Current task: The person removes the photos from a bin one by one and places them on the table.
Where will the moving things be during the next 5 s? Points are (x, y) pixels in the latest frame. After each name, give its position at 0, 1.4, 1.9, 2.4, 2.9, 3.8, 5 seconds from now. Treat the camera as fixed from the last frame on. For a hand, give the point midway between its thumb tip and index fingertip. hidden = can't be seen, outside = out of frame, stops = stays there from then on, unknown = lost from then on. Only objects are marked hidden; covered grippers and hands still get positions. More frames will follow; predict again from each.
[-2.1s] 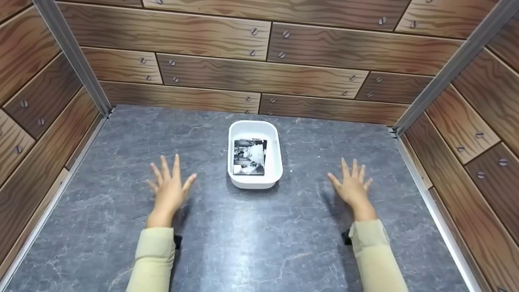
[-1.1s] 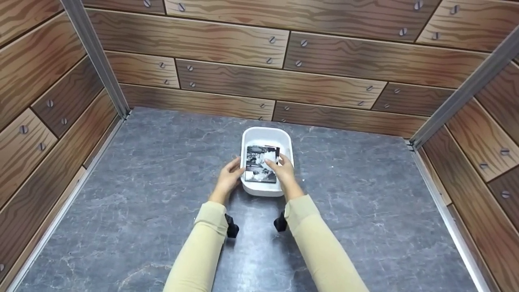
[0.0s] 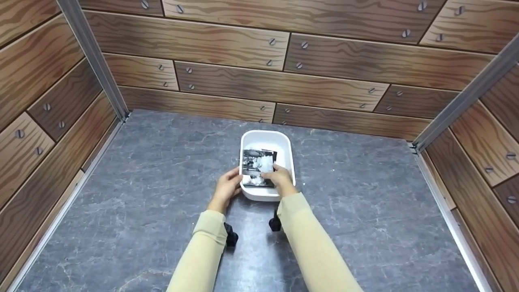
black-and-white street scene photo: (258, 166) (312, 144) (319, 164) stops
right hand: (275, 172) (327, 149) (335, 173) (336, 166) (307, 147) (277, 169) (278, 169)

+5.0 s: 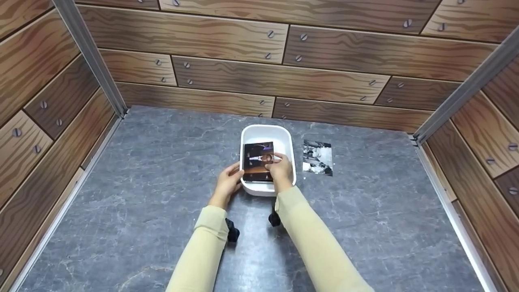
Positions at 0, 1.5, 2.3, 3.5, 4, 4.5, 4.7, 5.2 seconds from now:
color photo of man in suit: (259, 159) (321, 134) (353, 164) stops
right hand: (278, 164) (340, 141) (370, 172) (333, 134) (284, 143) (279, 160) stops

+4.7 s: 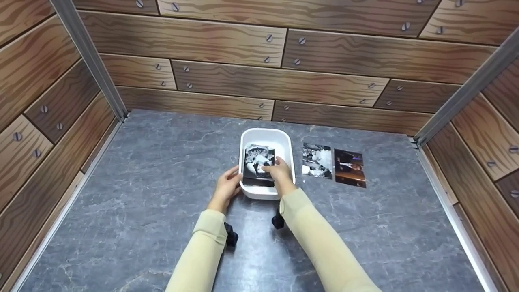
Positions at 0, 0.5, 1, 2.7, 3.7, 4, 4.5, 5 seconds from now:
black-and-white portrait photo: (259, 162) (258, 164) (259, 157) (387, 178) (383, 177) stops
right hand: (278, 166) (280, 165) (277, 160) (401, 186) unknown

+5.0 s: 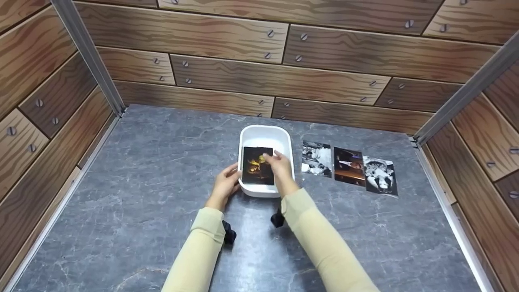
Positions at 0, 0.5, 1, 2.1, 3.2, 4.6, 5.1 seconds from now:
dark photo with golden figure: (258, 165) (258, 166) (256, 166) (258, 159) (380, 169) (415, 212) (419, 214)
right hand: (277, 156) (277, 163) (275, 165) (276, 161) (397, 178) (430, 197) (362, 155)

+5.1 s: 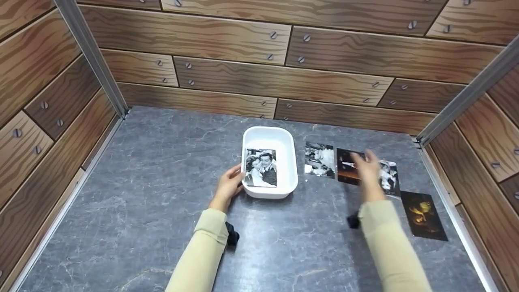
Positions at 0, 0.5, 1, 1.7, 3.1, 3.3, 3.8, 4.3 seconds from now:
black-and-white couple photo: (261, 168) (261, 168) (261, 168) (261, 166) (319, 194) stops
right hand: (365, 156) (295, 151) (278, 167) (280, 167) (336, 196) (335, 200) (339, 200) (324, 161)

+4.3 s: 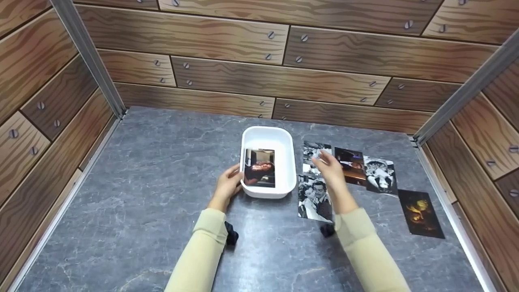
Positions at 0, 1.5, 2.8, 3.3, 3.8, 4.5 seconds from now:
reddish color portrait photo: (259, 168) (259, 168) (271, 153) (321, 165) (355, 196) (353, 212)
right hand: (322, 160) (271, 169) (291, 154) (339, 167) (370, 196) (372, 207)

